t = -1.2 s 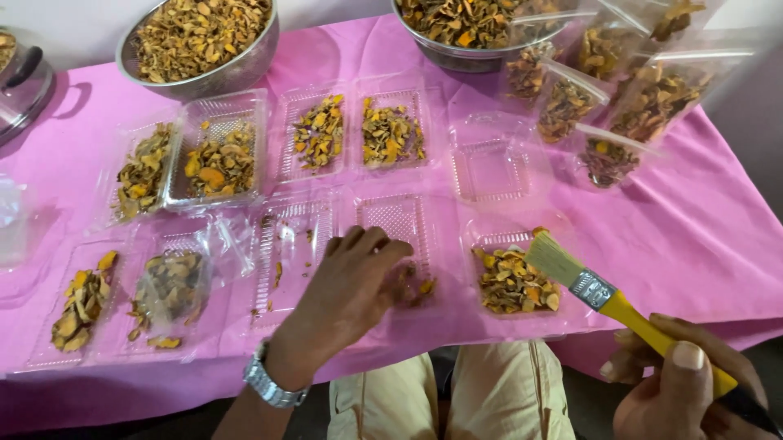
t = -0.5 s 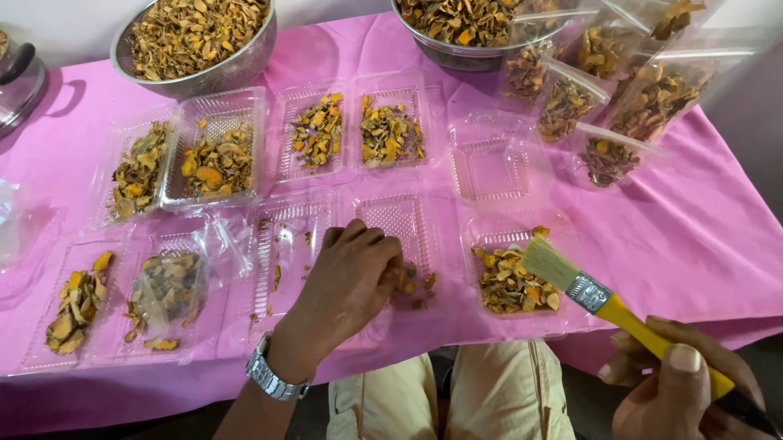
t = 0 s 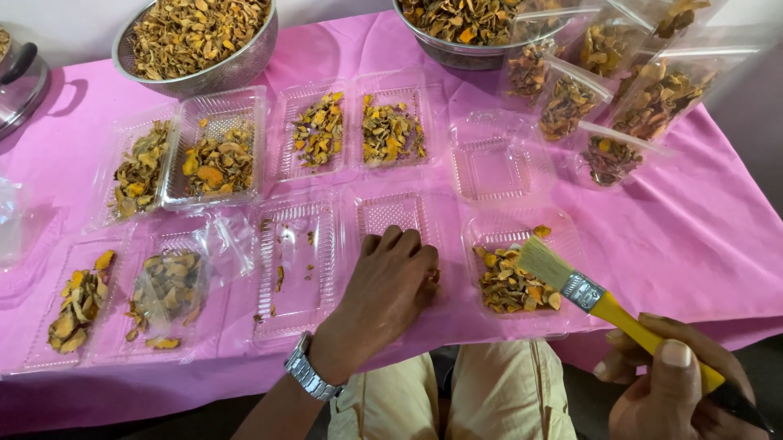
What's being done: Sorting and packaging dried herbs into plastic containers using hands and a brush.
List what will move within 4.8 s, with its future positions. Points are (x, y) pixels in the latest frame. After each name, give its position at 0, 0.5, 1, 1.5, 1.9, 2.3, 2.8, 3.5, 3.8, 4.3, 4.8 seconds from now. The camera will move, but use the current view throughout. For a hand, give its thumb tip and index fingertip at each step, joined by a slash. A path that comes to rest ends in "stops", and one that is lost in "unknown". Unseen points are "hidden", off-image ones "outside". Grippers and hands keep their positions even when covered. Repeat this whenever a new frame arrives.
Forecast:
yellow-handled paintbrush: (624, 319) (624, 319) (619, 319) (619, 321) (613, 324) (542, 319) (547, 315) (654, 315) (631, 305) (632, 304) (631, 311)
pinch of dried herb slices: (413, 283) (413, 283) (413, 280) (416, 278) (412, 281) (386, 259) (410, 247) hidden hidden hidden hidden
left hand: (426, 286)/(426, 274) (393, 279)/(399, 266) (392, 282)/(406, 274) (390, 285)/(406, 279) (407, 286)/(401, 281) (395, 276)/(397, 268) (426, 260)/(426, 250) (400, 276)/(409, 266) (401, 298)/(418, 275) (418, 298)/(420, 295) (406, 294)/(412, 286)
right hand: (675, 333)/(646, 320) (675, 334)/(647, 319) (672, 335)/(647, 319) (667, 337)/(642, 321) (659, 335)/(634, 324) (573, 336)/(558, 312) (583, 330)/(568, 316) (711, 337)/(680, 317) (682, 325)/(658, 306) (687, 323)/(658, 305) (681, 331)/(660, 310)

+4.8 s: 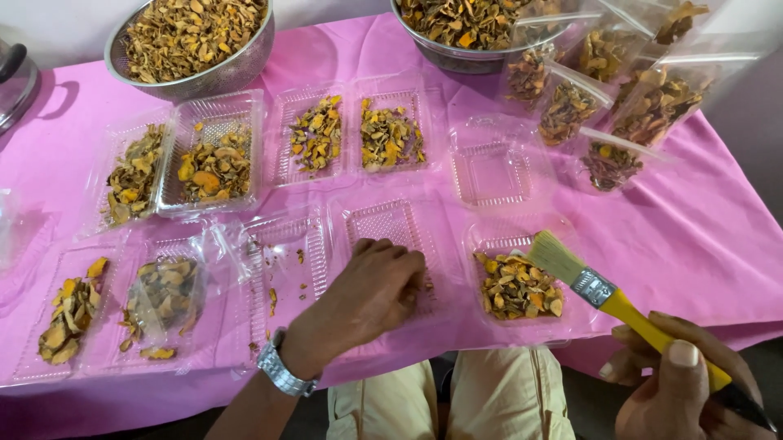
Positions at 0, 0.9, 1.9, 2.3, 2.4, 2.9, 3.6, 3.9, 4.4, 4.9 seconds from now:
yellow-handled paintbrush: (634, 318) (690, 341) (630, 329) (632, 330) (633, 330) (630, 330) (634, 332) (629, 336) (640, 344) (706, 347)
pinch of dried herb bits: (420, 286) (510, 281) hidden hidden hidden hidden hidden hidden hidden hidden
pinch of dried herb crumbs: hidden (368, 286) hidden hidden hidden (360, 286) (370, 278) (375, 275) (489, 279) hidden
left hand: (406, 300)/(412, 292) (511, 281)/(503, 288) (344, 289)/(360, 288) (336, 289)/(355, 291) (333, 292)/(355, 294) (333, 283)/(344, 282) (326, 283)/(340, 283) (376, 281)/(369, 276) (490, 290)/(484, 286) (462, 261)/(460, 263)
right hand: (684, 339)/(661, 317) (757, 370)/(719, 341) (678, 346)/(653, 327) (682, 346)/(653, 328) (682, 347)/(655, 327) (679, 347)/(653, 327) (685, 347)/(658, 330) (677, 357)/(650, 335) (694, 360)/(666, 349) (779, 381)/(738, 354)

